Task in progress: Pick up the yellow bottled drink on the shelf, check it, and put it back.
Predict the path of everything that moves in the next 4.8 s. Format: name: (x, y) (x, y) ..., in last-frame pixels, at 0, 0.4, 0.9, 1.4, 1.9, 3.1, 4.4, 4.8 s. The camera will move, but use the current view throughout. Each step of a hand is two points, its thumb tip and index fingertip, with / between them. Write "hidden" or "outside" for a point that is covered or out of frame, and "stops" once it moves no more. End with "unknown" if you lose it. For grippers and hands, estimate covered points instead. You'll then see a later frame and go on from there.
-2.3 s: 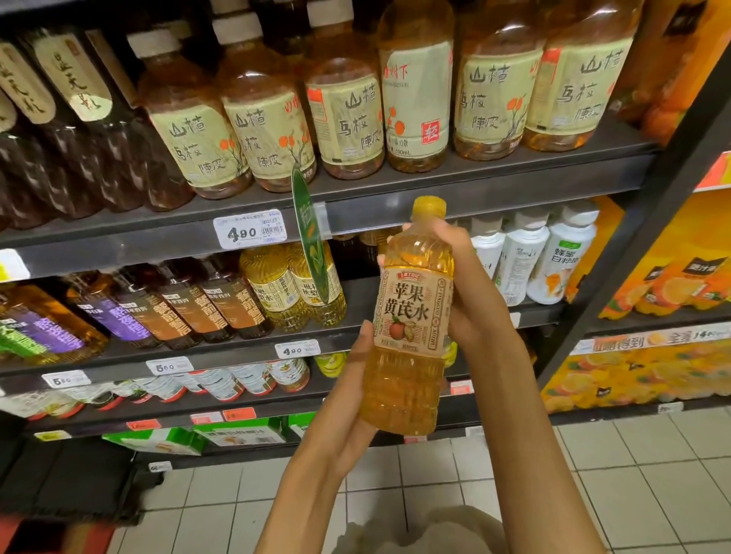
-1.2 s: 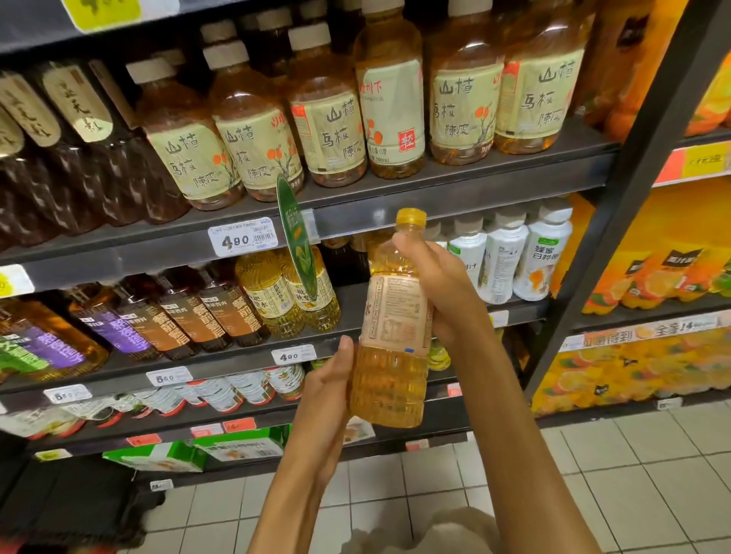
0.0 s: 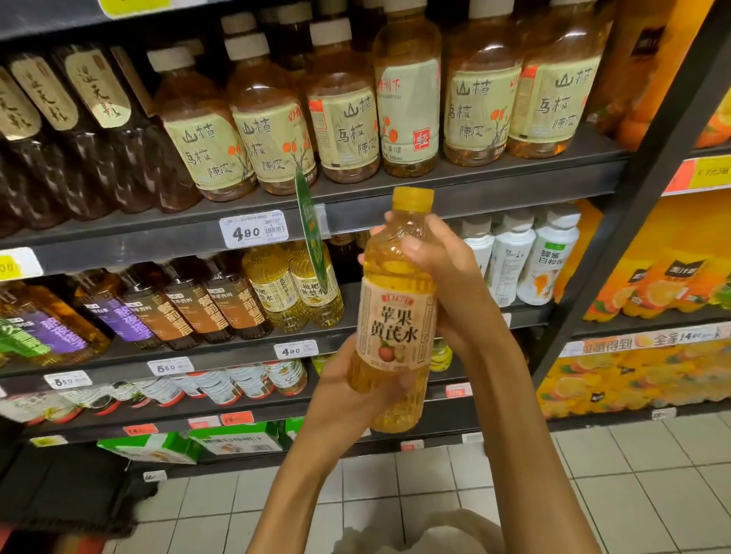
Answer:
yellow drink bottle with yellow cap: (395, 318) (399, 316) (421, 315) (426, 326) (409, 324) (404, 335) (403, 330) (399, 334)
left hand: (411, 380)/(396, 334) (420, 374)/(393, 315) (424, 337)/(421, 335) (418, 348)/(441, 336) (396, 321)/(441, 329) (383, 332)/(435, 344) (356, 327)/(412, 330) (359, 317)/(408, 335)
right hand: (397, 241)/(382, 217) (394, 339)/(367, 265) (436, 218)/(403, 216) (438, 218)/(407, 243) (408, 247)/(386, 270) (418, 220)/(386, 228) (430, 210)/(395, 222) (412, 218)/(394, 240)

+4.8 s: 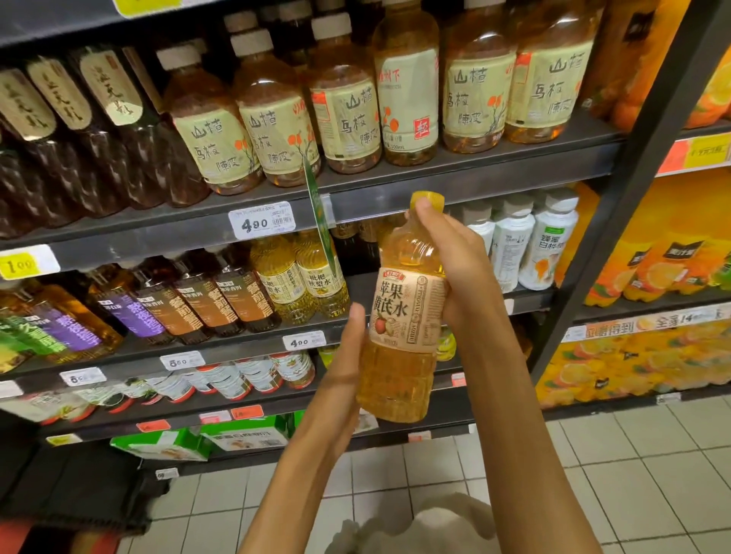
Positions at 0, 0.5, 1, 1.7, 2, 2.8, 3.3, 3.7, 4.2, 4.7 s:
yellow drink bottle with yellow cap: (405, 313) (402, 321) (404, 318) (405, 311) (405, 301) (400, 282) (403, 288) (403, 265) (409, 275) (381, 299)
left hand: (368, 296)/(415, 314) (371, 309)/(428, 324) (398, 314)/(413, 317) (361, 316)/(421, 321) (378, 316)/(416, 315) (383, 305)/(408, 301) (413, 337)/(416, 315) (426, 323)/(391, 285) (429, 344)/(412, 311) (406, 364)/(381, 330)
right hand: (414, 201)/(398, 224) (401, 212)/(386, 223) (397, 217)/(395, 218) (415, 201)/(388, 202) (427, 197)/(393, 203) (418, 194)/(390, 215) (423, 209)/(390, 203) (412, 208)/(408, 193) (417, 204)/(403, 208) (357, 285)/(367, 265)

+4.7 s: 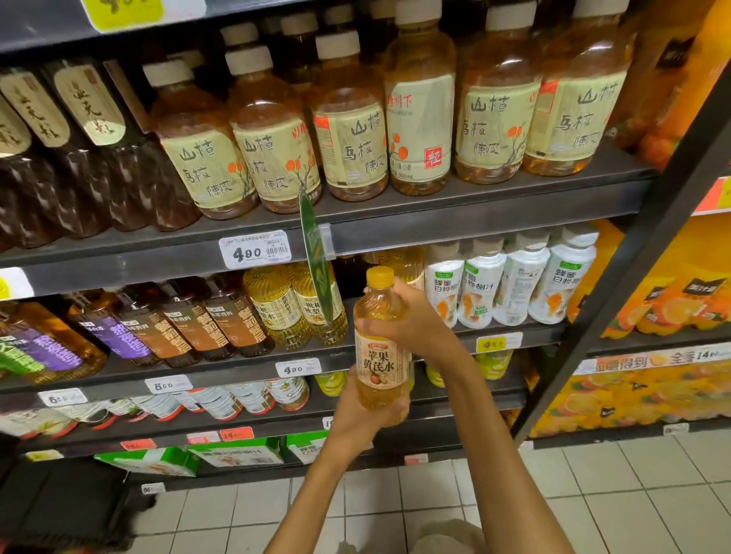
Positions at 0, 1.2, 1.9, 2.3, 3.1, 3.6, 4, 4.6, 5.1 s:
yellow drink bottle with yellow cap: (382, 343) (359, 300) stops
yellow drink bottle with yellow cap: (405, 268) (405, 268) (405, 268) (387, 277) (424, 357) (447, 392) (455, 383) (474, 393) (472, 386)
left hand: (406, 406)/(381, 366) (377, 335)/(353, 335) (370, 333)/(356, 330) (372, 335)/(370, 324) (441, 384)/(423, 347) (429, 369)/(448, 378) (408, 343)/(466, 375) (407, 338)/(465, 364) (389, 335)/(437, 339)
right hand: (356, 321)/(368, 298) (350, 303)/(380, 286) (389, 263)/(403, 273) (382, 264)/(401, 270) (431, 276)/(431, 266) (455, 267)/(449, 276) (481, 242)/(436, 246) (494, 232)/(446, 228) (481, 233)/(447, 228)

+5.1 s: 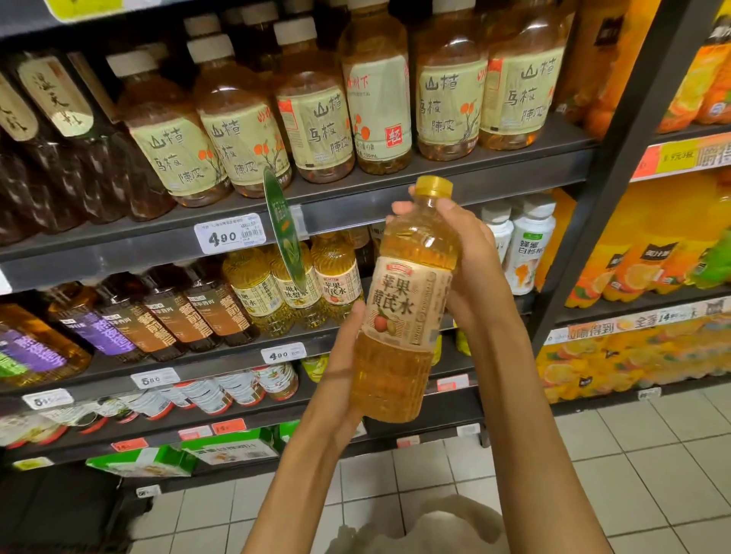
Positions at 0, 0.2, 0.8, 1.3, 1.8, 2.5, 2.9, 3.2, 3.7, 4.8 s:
yellow drink bottle with yellow cap: (405, 304) (419, 317) (426, 323) (415, 315) (418, 302) (418, 295) (415, 313) (415, 317) (416, 324) (387, 305)
left hand: (359, 301)/(406, 304) (381, 319)/(449, 355) (384, 312)/(444, 334) (373, 303)/(419, 313) (361, 296)/(425, 321) (377, 299)/(419, 308) (380, 312)/(456, 346) unknown
right hand: (437, 200)/(406, 197) (438, 207)/(400, 206) (453, 196)/(409, 205) (419, 207)/(402, 218) (431, 185)/(410, 189) (431, 177)/(407, 200) (436, 193)/(406, 213) unknown

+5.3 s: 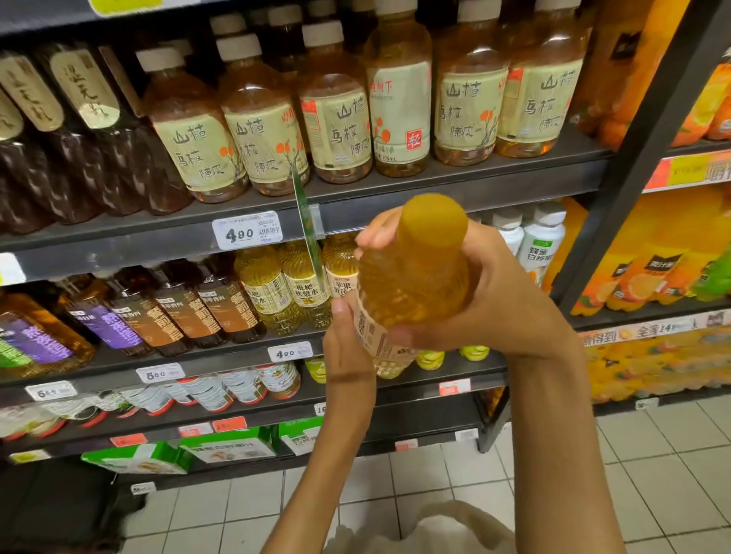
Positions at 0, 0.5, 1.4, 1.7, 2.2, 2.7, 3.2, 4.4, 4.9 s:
yellow drink bottle with yellow cap: (405, 291) (418, 311) (432, 330) (442, 331) (448, 338) (453, 330) (462, 327) (442, 315) (418, 313)
left hand: (340, 329)/(366, 330) (368, 296)/(419, 290) (391, 305)/(440, 319) (392, 307)/(446, 317) (403, 309)/(459, 323) (408, 314)/(465, 330) (448, 326)/(482, 327) (404, 320)/(436, 321) (446, 375)/(426, 322)
right hand: (377, 326)/(367, 240) (390, 285)/(379, 202) (453, 203)/(418, 217) (460, 203)/(430, 224) (467, 200)/(431, 213) (476, 195)/(439, 203) (466, 224)/(433, 243) (465, 197)/(437, 193) (394, 263)/(387, 234)

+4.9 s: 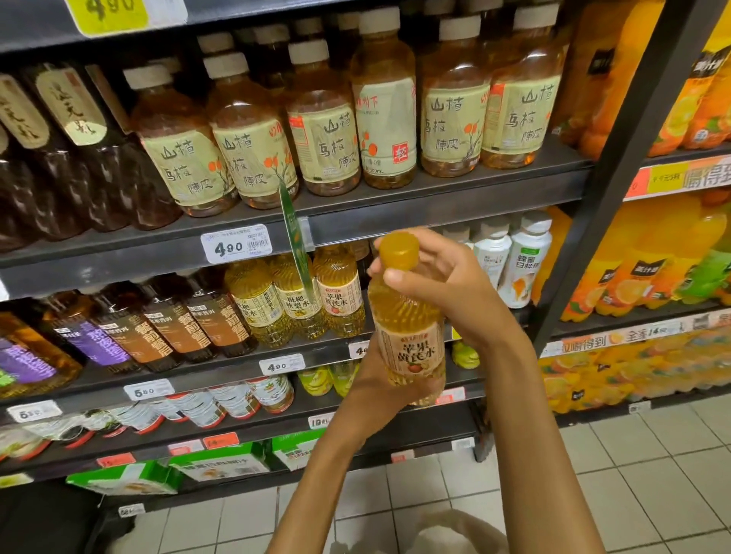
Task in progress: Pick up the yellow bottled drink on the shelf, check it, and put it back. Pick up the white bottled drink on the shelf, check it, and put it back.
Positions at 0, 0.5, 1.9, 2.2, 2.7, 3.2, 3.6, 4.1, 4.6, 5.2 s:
yellow drink bottle with yellow cap: (408, 323) (397, 324) (377, 286) stops
white drink bottle: (458, 236) (458, 236) (458, 236) (401, 238) (418, 256) (455, 292) (482, 297) (477, 292) (470, 304) (466, 301)
left hand: (438, 384)/(418, 332) (422, 368)/(397, 325) (401, 313)/(378, 321) (404, 332)/(383, 329) (408, 338)/(404, 322) (448, 344)/(443, 325) (472, 316)/(474, 323) (437, 301)/(472, 316) (432, 306)/(480, 331) (435, 306)/(467, 327)
right hand: (383, 274)/(375, 245) (383, 305)/(372, 276) (381, 258)/(386, 272) (413, 247)/(414, 256) (415, 268)/(422, 250) (471, 228)/(468, 221) (490, 228)/(464, 232) (487, 216)/(458, 235) (481, 223)/(470, 236) (487, 216)/(473, 230)

